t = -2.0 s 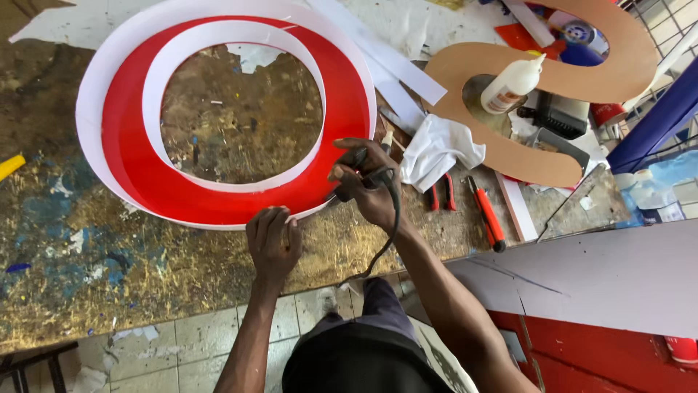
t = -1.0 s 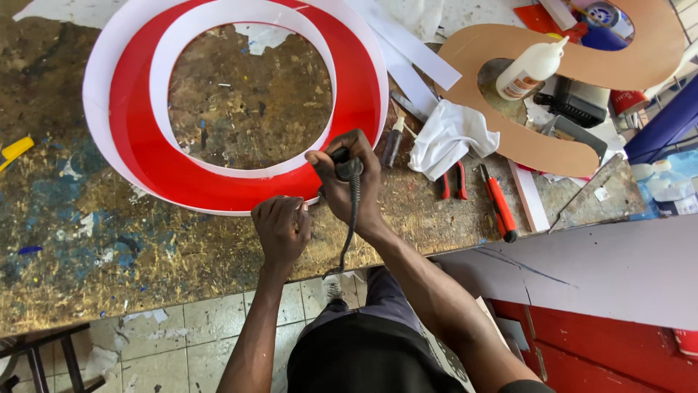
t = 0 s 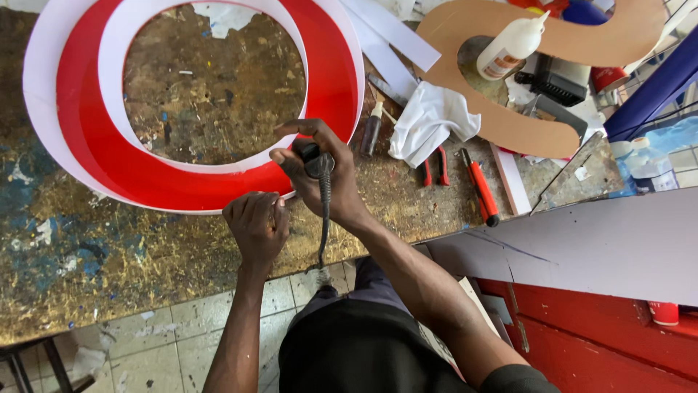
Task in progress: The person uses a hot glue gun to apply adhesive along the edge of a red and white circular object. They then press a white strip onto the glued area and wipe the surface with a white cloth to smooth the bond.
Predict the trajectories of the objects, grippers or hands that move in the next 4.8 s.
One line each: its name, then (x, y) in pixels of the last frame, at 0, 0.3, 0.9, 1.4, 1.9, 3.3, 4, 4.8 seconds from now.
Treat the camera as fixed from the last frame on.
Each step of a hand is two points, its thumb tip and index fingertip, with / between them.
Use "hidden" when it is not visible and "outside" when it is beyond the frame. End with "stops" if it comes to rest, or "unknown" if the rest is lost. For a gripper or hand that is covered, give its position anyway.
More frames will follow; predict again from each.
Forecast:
black corded flat iron tool: (313, 160) (314, 160) (315, 166) (316, 165) (316, 165) (315, 162) (313, 160) (314, 137)
left hand: (280, 200)/(278, 194) (269, 201)/(263, 187) (285, 199)/(284, 192) (283, 200)/(282, 192) (283, 199)/(283, 190) (269, 209)/(259, 193) (282, 198)/(277, 191) (287, 197)/(276, 198)
right hand: (279, 150)/(279, 132) (280, 150)/(280, 131) (276, 157)/(278, 144) (275, 154)/(274, 144) (278, 154)/(276, 147) (282, 155)/(280, 133) (277, 153)/(273, 139) (279, 122)/(274, 89)

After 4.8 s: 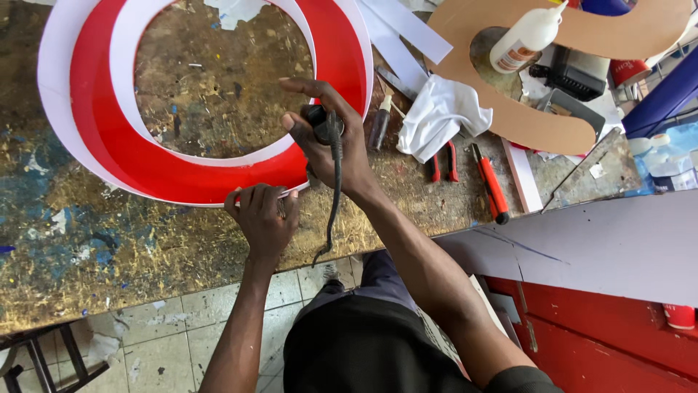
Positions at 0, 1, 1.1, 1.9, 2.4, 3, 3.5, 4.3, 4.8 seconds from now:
black corded flat iron tool: (321, 129) (313, 142) (316, 145) (322, 159) (316, 151) stops
right hand: (286, 114)/(282, 80) (277, 130)/(272, 104) (284, 132)/(280, 110) (284, 148)/(286, 144) (265, 159)/(286, 150) (271, 158)/(274, 115) (273, 149)/(270, 125) (279, 150)/(274, 133) (276, 149)/(272, 135)

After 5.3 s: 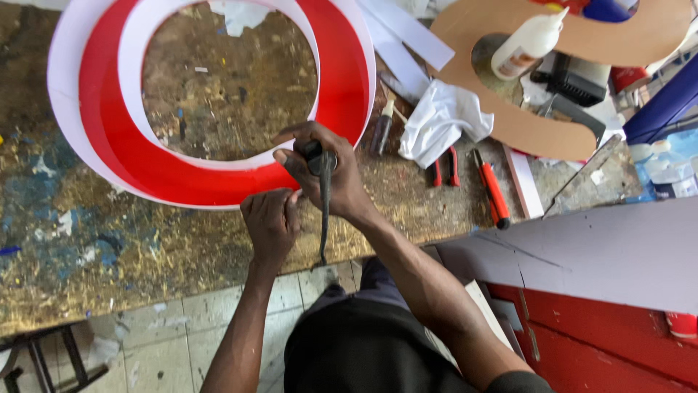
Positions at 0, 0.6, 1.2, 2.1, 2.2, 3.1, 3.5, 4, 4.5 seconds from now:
black corded flat iron tool: (316, 157) (343, 150) (356, 155) (360, 134) (364, 132) (362, 130) (363, 133) (363, 131) (362, 143)
left hand: (296, 198)/(294, 193) (301, 194)/(292, 193) (304, 186)/(291, 191) (301, 186)/(291, 194) (301, 188)/(292, 196) (303, 188)/(288, 194) stops
right hand: (281, 153)/(278, 139) (315, 141)/(316, 103) (330, 143)/(324, 120) (334, 117)/(327, 101) (337, 120)/(333, 114) (328, 114)/(334, 122) (331, 123)/(326, 107) (337, 105)/(337, 116) (335, 129)/(328, 113)

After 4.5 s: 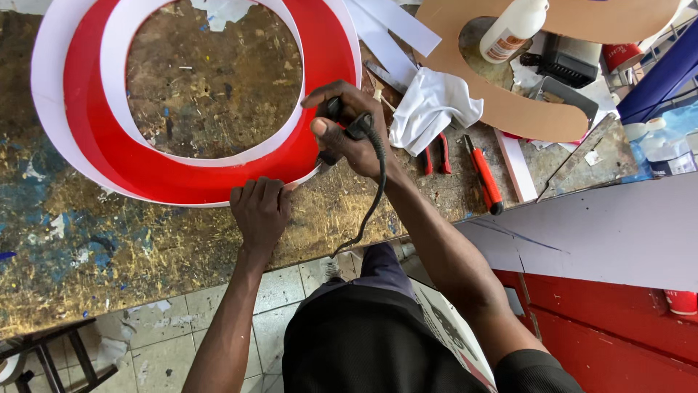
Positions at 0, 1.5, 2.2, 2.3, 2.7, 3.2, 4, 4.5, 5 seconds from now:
black corded flat iron tool: (342, 131) (343, 141) (340, 141) (342, 144) (335, 135) (333, 140) (337, 138) (341, 138) (363, 129)
right hand: (314, 118)/(306, 103) (316, 136)/(308, 127) (309, 141)/(309, 134) (306, 151)/(308, 139) (308, 125)/(318, 128) (303, 126)/(305, 117) (310, 123)/(303, 104) (311, 126)/(302, 105) (336, 116)/(334, 71)

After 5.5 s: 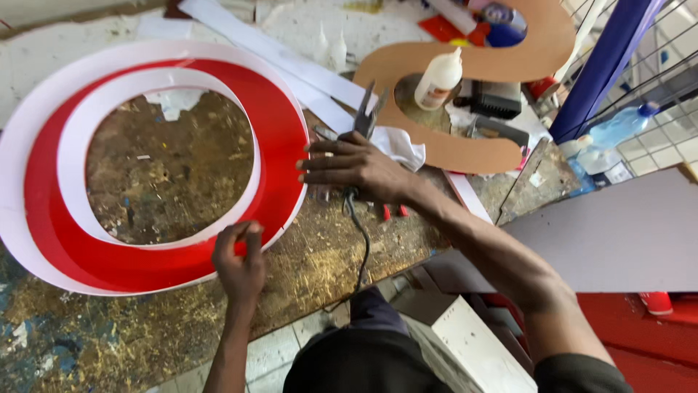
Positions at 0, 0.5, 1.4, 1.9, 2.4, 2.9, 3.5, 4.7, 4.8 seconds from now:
red and white ring-shaped letter: (153, 167) (153, 167) (153, 167) (143, 138) (139, 153) (147, 156) stops
black corded flat iron tool: (358, 142) (359, 122) (372, 138) stops
small white glue bottle with thin nozzle: (321, 47) (321, 47) (365, 93) (305, 187) (282, 234) (295, 231) (274, 234) (266, 241) (266, 241)
left hand: (251, 224)/(257, 223) (321, 113)/(319, 111) (379, 99)/(366, 98) (256, 237)/(250, 227) (206, 260)/(210, 268) (220, 260)/(217, 263) stops
right hand: (318, 197)/(300, 181) (371, 176)/(325, 134) (356, 120)/(354, 76) (301, 201)/(297, 182) (283, 244)/(278, 224) (297, 230)/(299, 220) (267, 237)/(273, 224) (261, 244)/(265, 232) (261, 243)/(264, 230)

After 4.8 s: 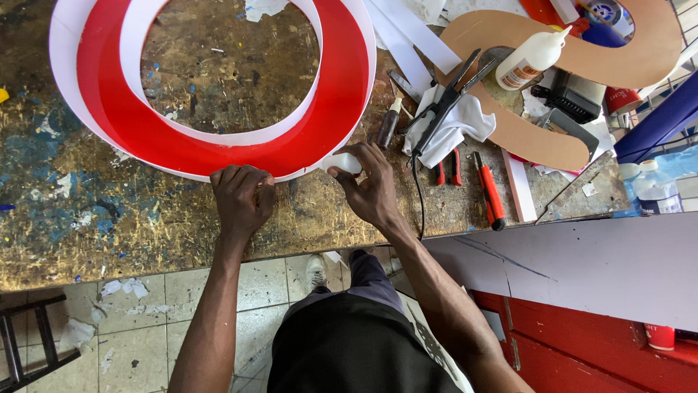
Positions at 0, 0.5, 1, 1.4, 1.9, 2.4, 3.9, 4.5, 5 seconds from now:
small white glue bottle with thin nozzle: (340, 164) (341, 164) (342, 179) (335, 201) (335, 203) (331, 201) (329, 201) (357, 186) (332, 189)
left hand: (272, 177)/(271, 179) (272, 175)/(271, 178) (272, 176)/(272, 179) (273, 176)/(272, 180) (273, 176)/(271, 179) (274, 176)/(270, 179) (274, 175)/(271, 178) (274, 173)/(273, 170) (280, 178)/(286, 174)
right hand: (329, 167)/(336, 154) (330, 166)/(338, 154) (331, 182)/(337, 168) (329, 204)/(339, 197) (332, 207)/(337, 204) (330, 205)/(330, 203) (328, 205)/(327, 203) (351, 197)/(368, 183) (332, 200)/(332, 182)

